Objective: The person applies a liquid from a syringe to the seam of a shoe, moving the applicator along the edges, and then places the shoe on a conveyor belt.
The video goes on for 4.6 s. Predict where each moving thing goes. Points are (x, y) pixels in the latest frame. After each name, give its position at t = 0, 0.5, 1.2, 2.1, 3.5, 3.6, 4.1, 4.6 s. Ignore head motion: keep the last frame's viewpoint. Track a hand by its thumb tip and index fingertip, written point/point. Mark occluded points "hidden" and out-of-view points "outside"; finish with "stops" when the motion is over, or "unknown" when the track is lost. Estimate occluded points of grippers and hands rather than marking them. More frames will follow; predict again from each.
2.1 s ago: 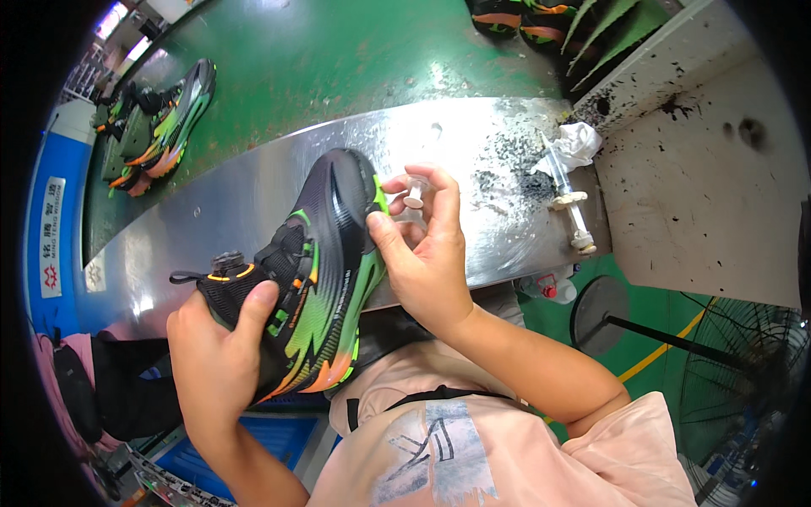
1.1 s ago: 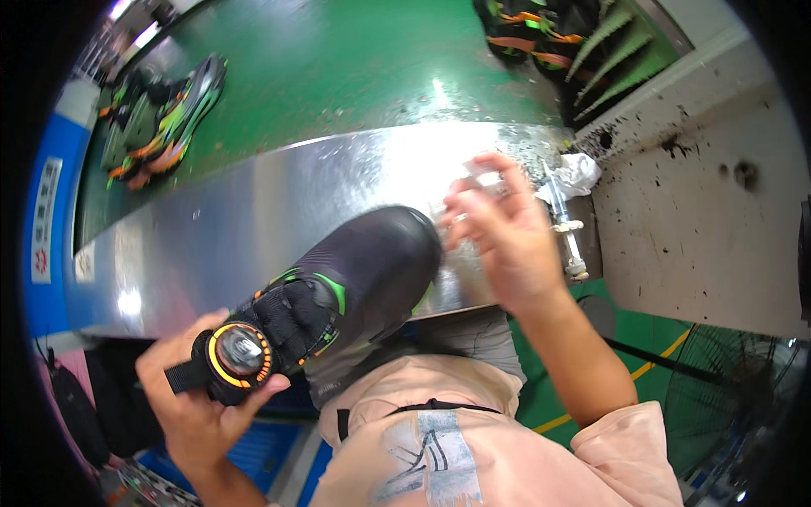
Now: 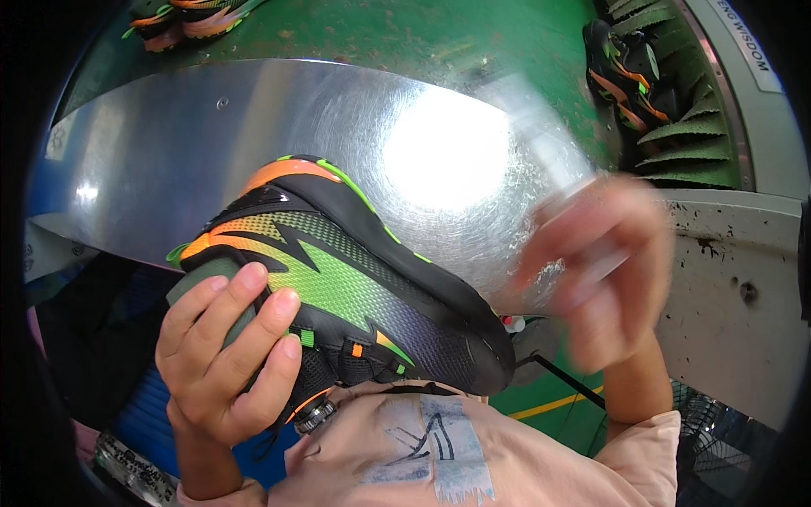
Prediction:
black, green and orange sneaker: (348, 292) (333, 299) (321, 298) (297, 168) (287, 257) (281, 251) (268, 250) (253, 245)
clear syringe with needle tip: (558, 158) (562, 284) (398, 276) (572, 217) (495, 211) stops
large syringe with taped grips: (602, 260) (602, 260) (602, 260) (602, 260) (638, 300) (548, 260) (386, 185) (334, 198)
left hand: (281, 348)/(290, 344) (266, 374)/(269, 371) (272, 378)/(275, 378) (189, 196)/(163, 155) (344, 368)/(354, 341) (343, 370)/(353, 338) (354, 383)/(362, 350) (395, 375)/(362, 338)
right hand: (551, 313)/(541, 219) (692, 264)/(617, 289) (596, 261)/(503, 315) (543, 264)/(549, 240) (738, 391)/(627, 264) (757, 339)/(549, 207) (713, 204)/(351, 135) (708, 185)/(332, 149)

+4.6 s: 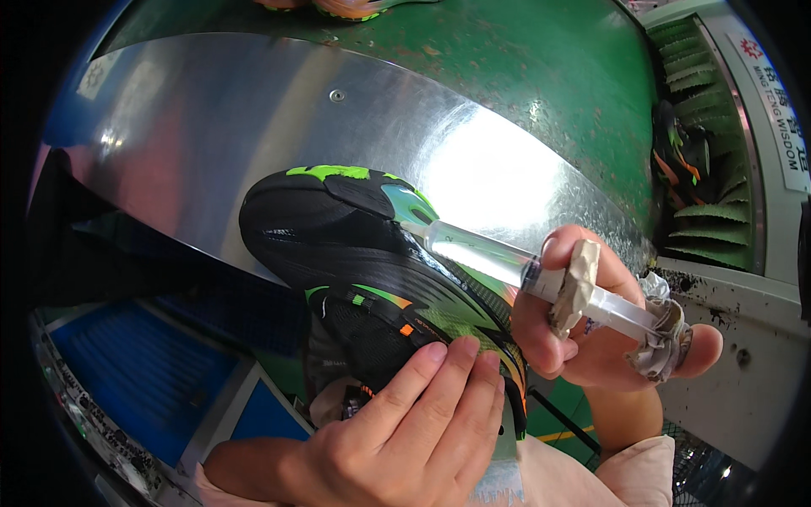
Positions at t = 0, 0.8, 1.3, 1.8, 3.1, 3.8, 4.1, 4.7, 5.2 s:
black, green and orange sneaker: (380, 279) (392, 321) (394, 322) (387, 301) (410, 303) (574, 281) (577, 274) (627, 98) (659, 141)
large syringe with taped grips: (551, 281) (590, 398) (608, 411) (598, 389) (603, 409) (624, 348) (607, 356) (651, 324) (627, 342)
left hand: (524, 410)/(504, 382) (411, 436)/(426, 416) (415, 434)/(431, 418) (431, 430)/(442, 409) (447, 417)/(461, 399) (526, 304)/(594, 206) (576, 254)/(575, 149) (628, 75)/(655, 76) outside
right hand: (742, 321)/(530, 225) (717, 417)/(581, 379) (733, 398)/(593, 379) unknown

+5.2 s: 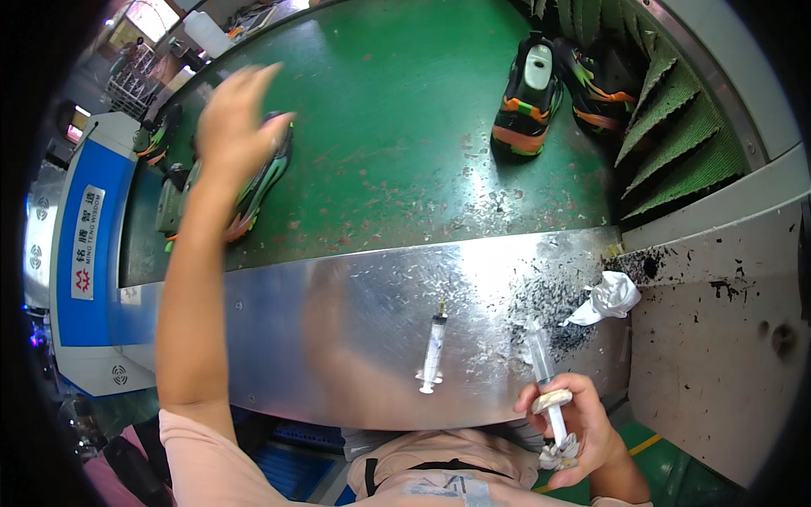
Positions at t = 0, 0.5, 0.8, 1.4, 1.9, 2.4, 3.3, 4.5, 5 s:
black, green and orange sneaker: (181, 203) (172, 317) (221, 427) (261, 423) (284, 415) (295, 401) (290, 428) (310, 411) (308, 406)
large syringe with taped grips: (550, 395) (525, 380) (543, 382) (533, 388) (368, 444) (299, 423) (405, 483) (331, 495) (329, 497)
left hand: (278, 117)/(271, 70) (179, 292)/(160, 238) (238, 445)/(228, 386) (288, 447)/(284, 429) (309, 474)/(315, 465) (311, 481)/(317, 468) (313, 485)/(308, 476) (325, 485)/(329, 479) (324, 485)/(328, 477)
right hand: (550, 492)/(546, 384) (511, 449)/(528, 348) (528, 417)/(534, 358) (509, 445)/(532, 365) outside/(320, 419) outside/(272, 406) outside/(388, 465) (229, 442)/(320, 462) (281, 451)/(309, 450)

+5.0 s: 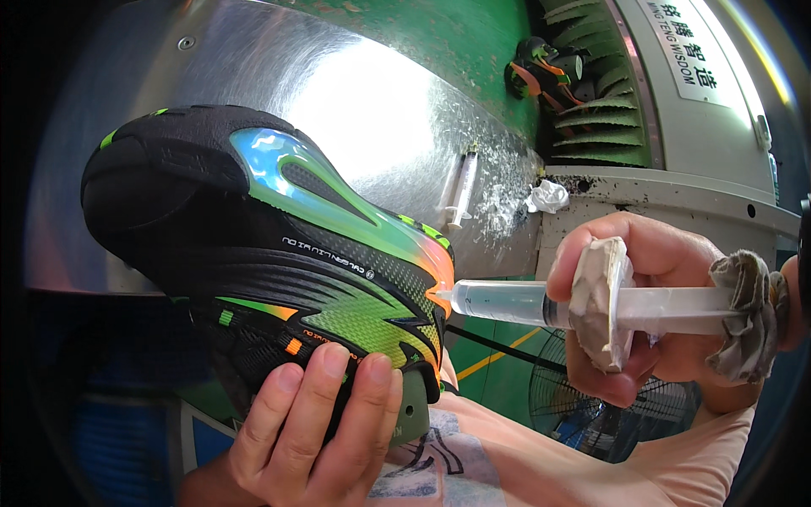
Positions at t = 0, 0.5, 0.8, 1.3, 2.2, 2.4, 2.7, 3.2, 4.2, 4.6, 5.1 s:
black, green and orange sneaker: (279, 253) (277, 244) (285, 239) (351, 241) (493, 174) (474, 176) (355, 140) (326, 163) (435, 267) (372, 283) (328, 285)
clear syringe with needle tip: (464, 189) (464, 189) (464, 189) (464, 189) (464, 189) (464, 189) (464, 189) (456, 195) (551, 249) (556, 209) (442, 193)
large syringe with taped grips: (585, 305) (582, 294) (591, 316) (559, 316) (567, 249) (560, 257) (527, 236) stops
left hand: (359, 403)/(375, 379) (362, 396)/(377, 375) (367, 395)/(380, 370) (389, 369)/(395, 323) (495, 143)/(500, 63) (483, 129)/(480, 51) outside (221, 172)/(299, 19) (394, 333)/(391, 285) (375, 376)/(386, 343) (382, 388)/(399, 351)
right hand: (600, 220)/(541, 247) (595, 213)/(536, 250) (641, 240)/(545, 272) (681, 330)/(553, 299) (594, 309)/(534, 249) (609, 322)/(511, 251) (518, 303)/(530, 230) (432, 254)/(440, 218) (548, 280)/(536, 255) (668, 206)/(597, 218) (617, 172)/(480, 197)

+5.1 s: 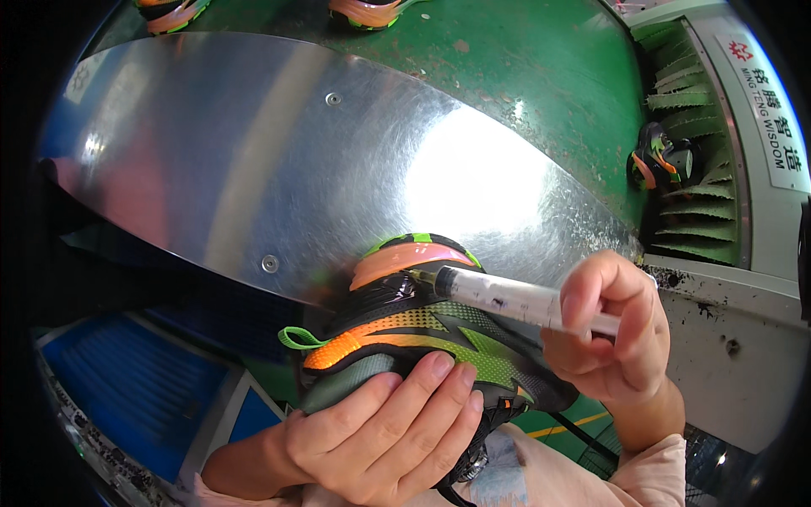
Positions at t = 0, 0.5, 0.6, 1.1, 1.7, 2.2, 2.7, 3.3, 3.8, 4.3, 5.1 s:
black, green and orange sneaker: (424, 336) (407, 339) (417, 337) (427, 355) (493, 334) (478, 310) (531, 314) (546, 322) (545, 323) (483, 318) (478, 348)
clear syringe with needle tip: (520, 302) (560, 361) (565, 371) (613, 410) (628, 369) (638, 343) (635, 341) (634, 367) (604, 395) (636, 322) (608, 286)
left hand: (438, 421)/(461, 398) (412, 429)/(430, 410) (402, 428)/(415, 410) (391, 425)/(400, 405) (448, 370)/(480, 295) (447, 373)/(469, 260) (531, 385)/(533, 339) (544, 379)/(544, 354) (540, 373)/(538, 358) (418, 382)/(480, 287) (447, 411)/(464, 378)
right hand: (651, 310)/(547, 308) (655, 390)/(583, 383) (653, 403)/(586, 394) (674, 439)/(624, 433) (653, 393)/(611, 390) (633, 376)/(609, 363) (617, 379)/(602, 363) (611, 420)/(589, 396) (566, 459)/(565, 430) (608, 344)/(627, 311) (582, 320)/(597, 282)

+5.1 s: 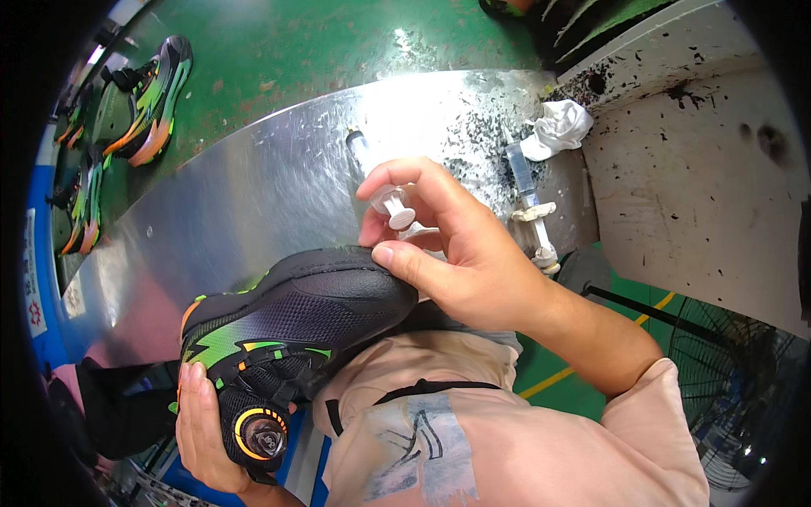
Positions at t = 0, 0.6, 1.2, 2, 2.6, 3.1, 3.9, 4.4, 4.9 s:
black, green and orange sneaker: (291, 336) outside outside outside outside outside outside outside hidden
black, green and orange sneaker: (146, 104) (146, 104) (124, 146) (226, 324) (238, 340) (246, 343) (241, 344) (225, 327) (240, 280)
clear syringe with needle tip: (383, 188) (471, 199) (474, 226) (495, 233) (139, 324) (142, 346) (226, 372) (366, 313) (392, 227)
left hand: (278, 400)/(195, 375) outside (88, 171)/(87, 160) (203, 383)/(192, 373) (235, 413)/(232, 402) (244, 417)/(238, 407) (228, 417)/(222, 410) (195, 387)/(174, 369) (199, 344)/(144, 267)
right hand: (378, 254)/(368, 193) (461, 266)/(457, 240) (454, 289)/(450, 258) (522, 264)/(505, 247) (92, 259)/(130, 316) (95, 350)/(147, 345) (163, 442)/(245, 408) (459, 339)/(412, 336) (487, 218)/(419, 247)

